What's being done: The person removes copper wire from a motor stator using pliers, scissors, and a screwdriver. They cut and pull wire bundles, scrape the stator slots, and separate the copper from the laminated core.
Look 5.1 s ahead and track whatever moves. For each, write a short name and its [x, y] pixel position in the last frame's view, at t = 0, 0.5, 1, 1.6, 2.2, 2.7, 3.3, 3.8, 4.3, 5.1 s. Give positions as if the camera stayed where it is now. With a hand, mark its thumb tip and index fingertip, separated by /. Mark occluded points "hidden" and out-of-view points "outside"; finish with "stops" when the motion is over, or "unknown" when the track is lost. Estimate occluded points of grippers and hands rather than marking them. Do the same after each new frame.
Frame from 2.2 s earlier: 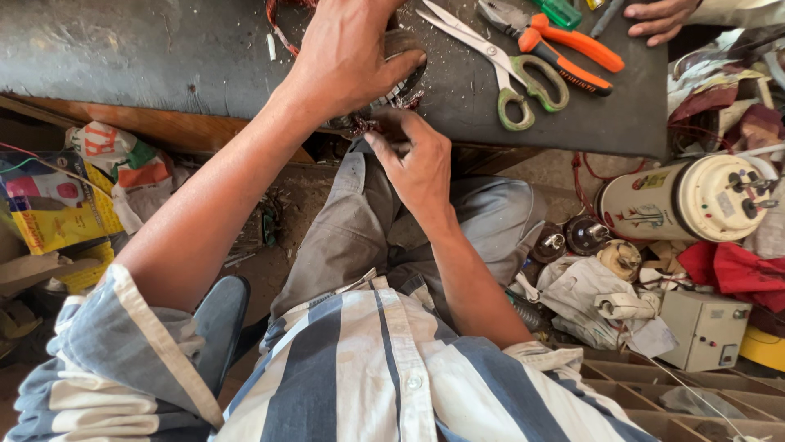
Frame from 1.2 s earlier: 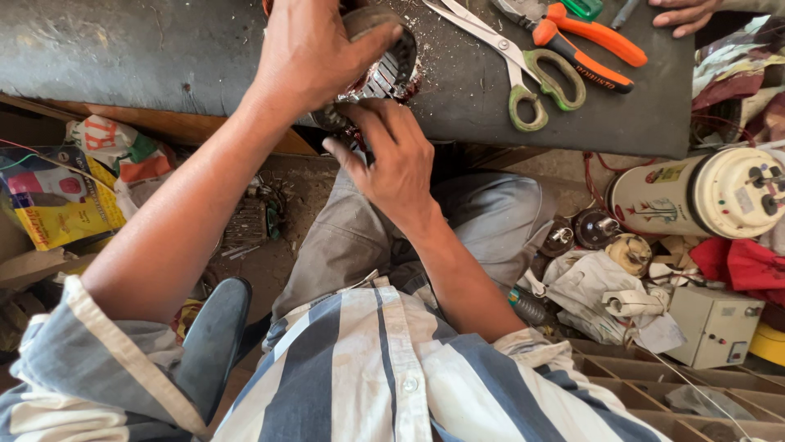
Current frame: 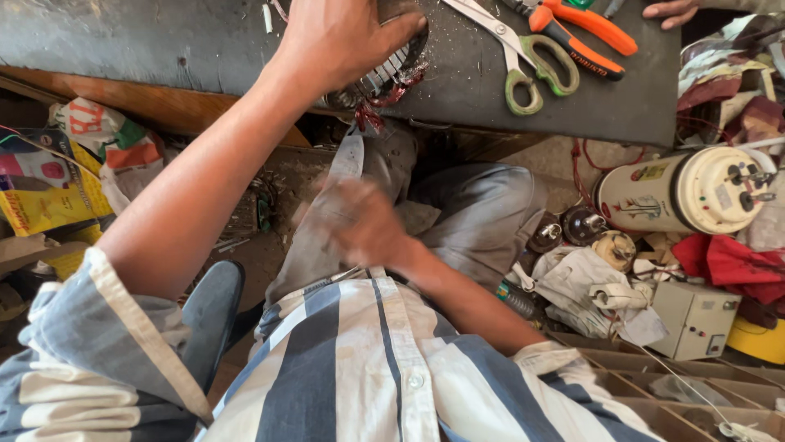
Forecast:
round metal motor stator with copper windings: hidden hidden [382, 51] [384, 45] [365, 34] [390, 61] [393, 54] [386, 46] [385, 46] [387, 29]
right hand: [328, 242]/[308, 220] [410, 189]/[424, 156] [403, 168]/[384, 157] [391, 185]/[380, 174] [341, 207]/[333, 200] [355, 216]/[352, 207] outside outside outside [502, 17]/outside

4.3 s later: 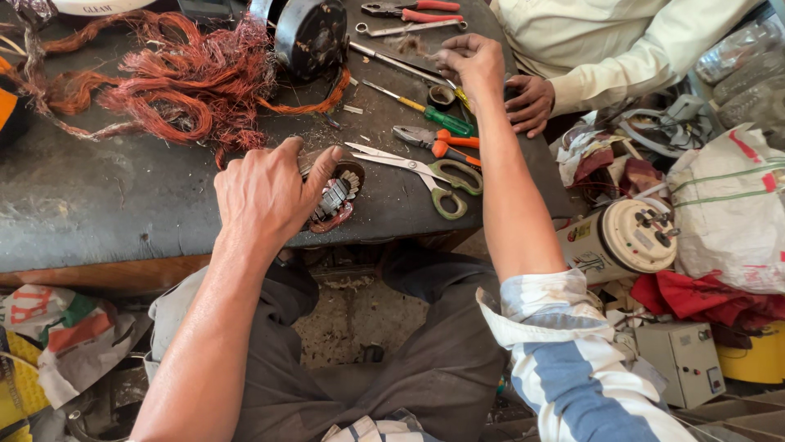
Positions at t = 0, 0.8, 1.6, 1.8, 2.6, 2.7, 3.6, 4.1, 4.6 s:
round metal motor stator with copper windings: [325, 190] [324, 178] [333, 177] [332, 176] [331, 181] [331, 179] [348, 178] stops
orange-handled pliers: [449, 145] [449, 145] [449, 145] [449, 145] [449, 145] [449, 145] [477, 212] [364, 232] [356, 222]
left hand: [340, 153]/[295, 164] [334, 154]/[313, 123] [346, 137]/[340, 135] [347, 137]/[337, 133] [342, 141]/[331, 137] [344, 141]/[333, 137] [377, 147]/[378, 117] [380, 159]/[391, 125] [378, 185]/[391, 128]
right hand: [442, 51]/[444, 40] [412, 153]/[410, 136] [361, 177]/[363, 129] [405, 161]/[402, 125] [472, 165]/[468, 134] [492, 181]/[481, 141] [475, 277]/[473, 271] [410, 287]/[352, 258] [391, 269]/[343, 246]

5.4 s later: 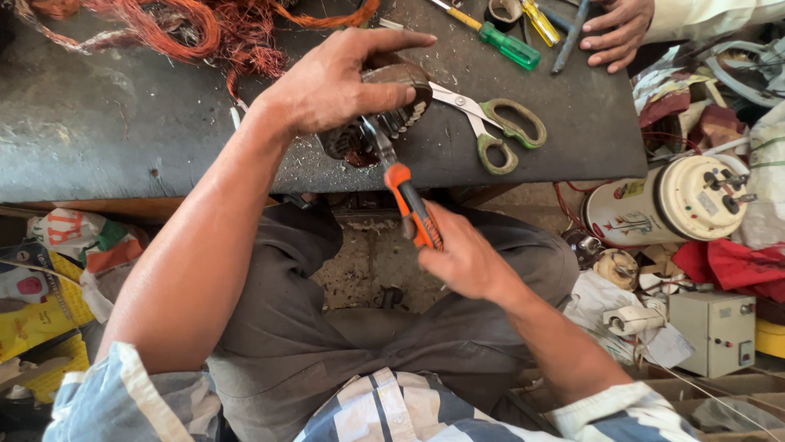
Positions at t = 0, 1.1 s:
right hand: [425, 251]/[415, 225] [440, 258]/[428, 240]

